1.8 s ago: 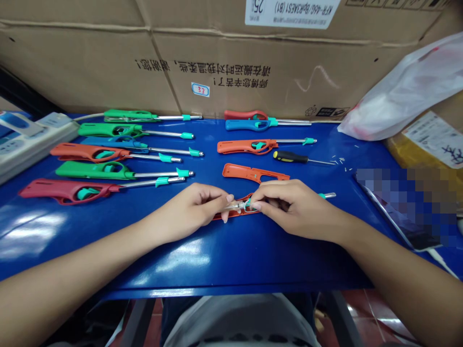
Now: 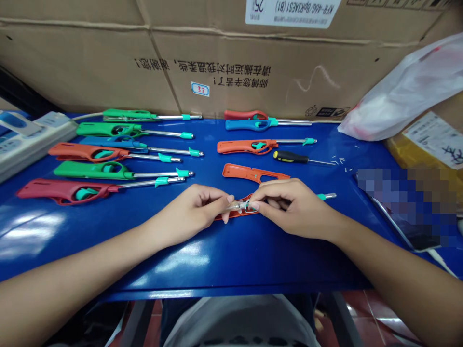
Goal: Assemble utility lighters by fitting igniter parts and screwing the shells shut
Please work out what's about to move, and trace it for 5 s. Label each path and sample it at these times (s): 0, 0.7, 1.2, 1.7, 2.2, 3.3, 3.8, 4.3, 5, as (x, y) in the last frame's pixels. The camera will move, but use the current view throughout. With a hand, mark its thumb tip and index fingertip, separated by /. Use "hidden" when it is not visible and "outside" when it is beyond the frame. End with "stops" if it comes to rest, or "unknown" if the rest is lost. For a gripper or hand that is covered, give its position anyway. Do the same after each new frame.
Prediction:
left hand: (240, 198)/(226, 222) (241, 198)/(227, 223) (240, 200)/(227, 225) (238, 195)/(228, 219) (238, 195)/(228, 219) (240, 203)/(246, 207) (238, 199)/(242, 203) (237, 205)/(241, 209) (236, 209)/(240, 207)
right hand: (254, 204)/(249, 211) (251, 206)/(248, 213) (250, 206)/(245, 213) (255, 202)/(253, 207) (251, 201)/(250, 207) (251, 200)/(251, 206) (252, 200)/(251, 207) (255, 194)/(254, 199) (265, 194)/(259, 192)

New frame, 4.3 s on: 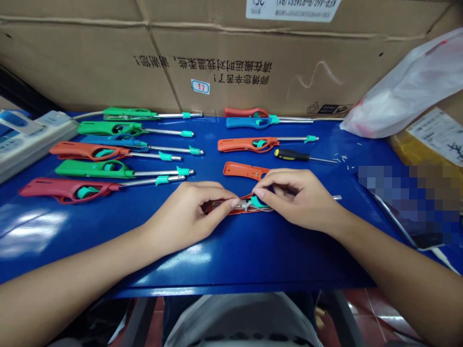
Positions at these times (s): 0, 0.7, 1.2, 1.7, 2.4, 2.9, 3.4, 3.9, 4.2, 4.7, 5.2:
left hand: (238, 203)/(242, 207) (236, 207)/(241, 206) (234, 202)/(237, 199) (236, 211)/(247, 203) (234, 204)/(237, 199) (236, 204)/(243, 199) (234, 206)/(252, 201) (234, 205)/(249, 199) (232, 205)/(245, 198) (236, 203)/(243, 197) (241, 199)/(241, 191)
right hand: (256, 192)/(255, 197) (266, 192)/(260, 190) (268, 196)/(268, 194) (271, 192)/(269, 193) (270, 197)/(269, 201) stops

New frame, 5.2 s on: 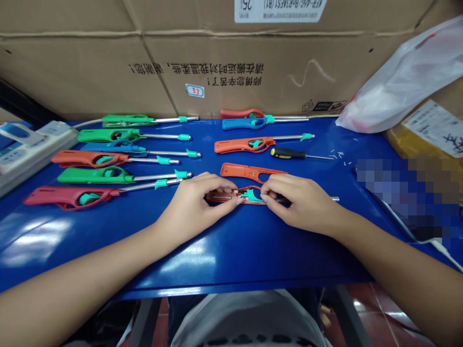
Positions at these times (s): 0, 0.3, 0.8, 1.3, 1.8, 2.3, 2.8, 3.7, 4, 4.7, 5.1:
left hand: (239, 200)/(238, 192) (236, 197)/(236, 194) (228, 196)/(233, 190) (233, 197)/(235, 192) (234, 197)/(237, 189) (233, 200)/(237, 191) (234, 199)/(237, 190) (231, 200)/(239, 195) (238, 213)/(248, 194) (227, 199)/(235, 190) (230, 196)/(234, 190)
right hand: (268, 197)/(266, 201) (266, 199)/(265, 203) (276, 196)/(267, 194) (275, 195)/(277, 202) (276, 195)/(279, 202) (277, 194)/(280, 201) (277, 194)/(281, 201) (276, 194)/(280, 200) (277, 193)/(281, 200) stops

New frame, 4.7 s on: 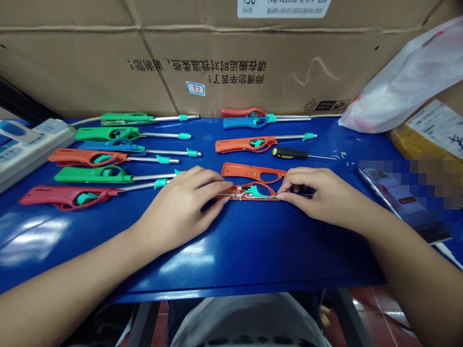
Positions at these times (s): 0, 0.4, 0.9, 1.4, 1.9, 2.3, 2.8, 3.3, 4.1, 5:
left hand: (229, 199)/(237, 190) (231, 197)/(235, 190) (233, 196)/(234, 191) (236, 209)/(247, 193) (241, 218)/(247, 191) (240, 218)/(246, 194) (240, 216)/(246, 192) (248, 230)/(259, 202) (246, 229)/(258, 205) (231, 199)/(236, 186)
right hand: (279, 193)/(283, 200) (282, 192)/(285, 200) (283, 193)/(285, 199) (284, 191)/(284, 199) (282, 193)/(282, 200) (281, 192)/(283, 199) (279, 194)/(272, 194) (277, 194)/(274, 197) (283, 188)/(282, 193) (278, 185)/(272, 185)

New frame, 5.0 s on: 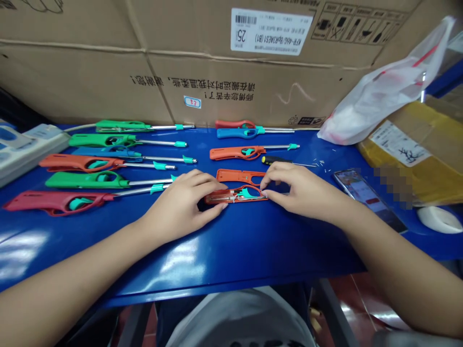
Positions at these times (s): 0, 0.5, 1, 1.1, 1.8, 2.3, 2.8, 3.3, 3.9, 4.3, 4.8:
left hand: (224, 202)/(229, 190) (225, 203)/(230, 194) (225, 203)/(230, 191) (224, 203)/(231, 192) (219, 207)/(244, 198) stops
right hand: (266, 189)/(261, 189) (264, 194)/(261, 197) (266, 197)/(261, 201) (266, 198)/(261, 202) (268, 201)/(258, 204) (264, 205)/(260, 208) (263, 211)/(255, 210) (261, 212)/(252, 209) (264, 216)/(251, 212) (262, 214)/(248, 208) (264, 211)/(257, 216)

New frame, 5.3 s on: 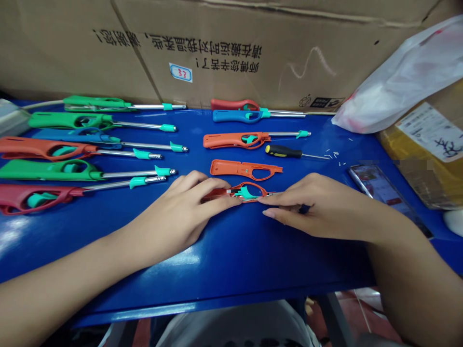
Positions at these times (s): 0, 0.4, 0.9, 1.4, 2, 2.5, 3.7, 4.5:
open orange lighter body with igniter parts: (243, 193) (244, 193) (242, 194) (244, 195) (248, 199) (247, 202) (246, 197) (248, 197)
orange lighter shell cover: (243, 169) (243, 169) (243, 169) (243, 169) (247, 163) (242, 191) (280, 252) (241, 239)
left hand: (213, 206)/(244, 199) (214, 207)/(243, 198) (219, 205)/(227, 192) (218, 202)/(225, 197) (215, 194)/(227, 172) (220, 208)/(229, 180) (261, 291)/(256, 245) (198, 249)/(214, 240)
right hand: (270, 213)/(263, 219) (269, 214)/(268, 219) (272, 197)/(278, 210) (275, 184)/(274, 185) (275, 168)/(275, 169) (268, 177)/(267, 184) (262, 193)/(261, 195) (267, 193)/(267, 194)

